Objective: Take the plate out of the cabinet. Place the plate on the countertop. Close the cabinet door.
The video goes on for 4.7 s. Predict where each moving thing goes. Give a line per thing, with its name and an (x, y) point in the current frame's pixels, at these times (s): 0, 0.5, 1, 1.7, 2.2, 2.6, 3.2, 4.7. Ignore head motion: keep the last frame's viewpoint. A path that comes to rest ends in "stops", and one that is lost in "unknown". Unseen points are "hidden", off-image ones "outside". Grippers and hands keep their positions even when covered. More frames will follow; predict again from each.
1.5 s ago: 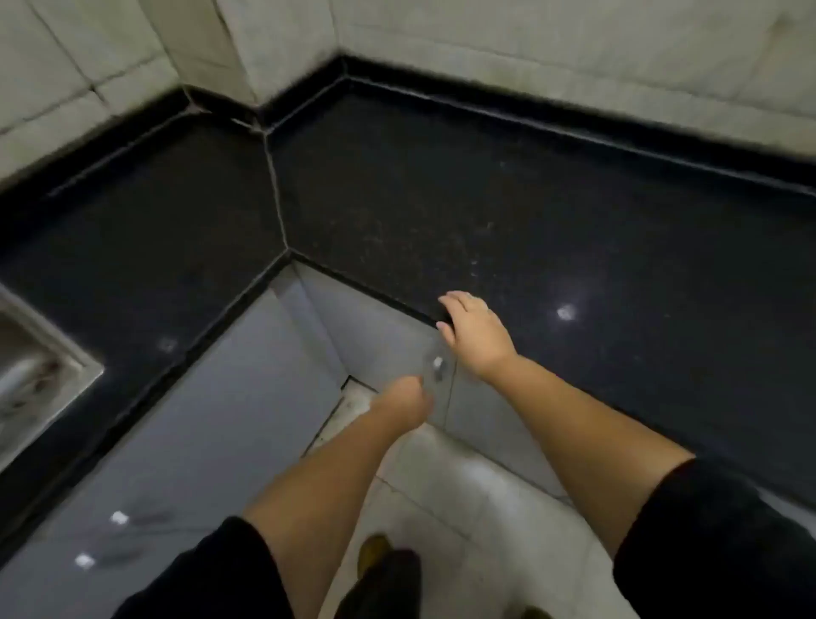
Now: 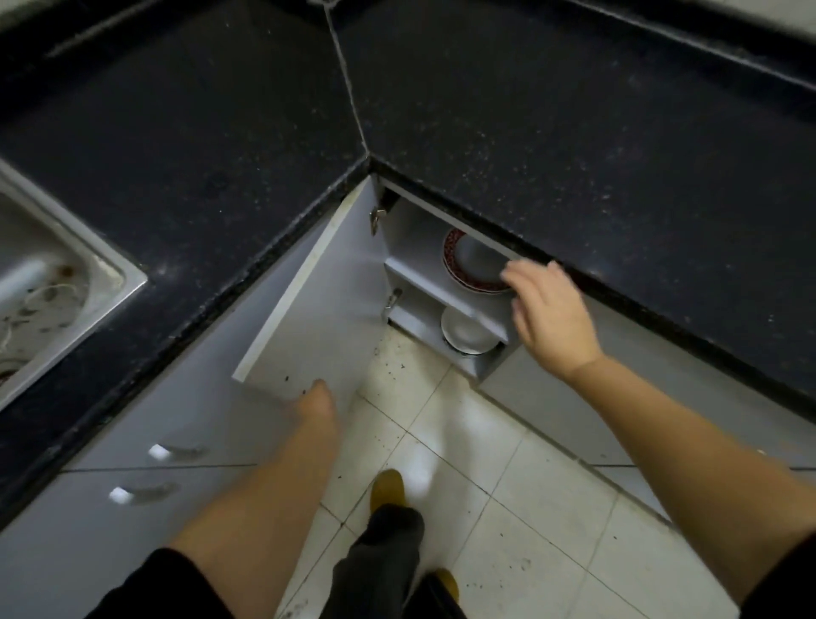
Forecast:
grey cabinet door: (319, 306) (326, 288) (326, 288) (326, 288) (326, 288) (326, 288) (326, 288) (420, 281)
stack of white plates with red floral rims: (478, 262) (472, 277) (468, 286) (627, 354) outside outside stops

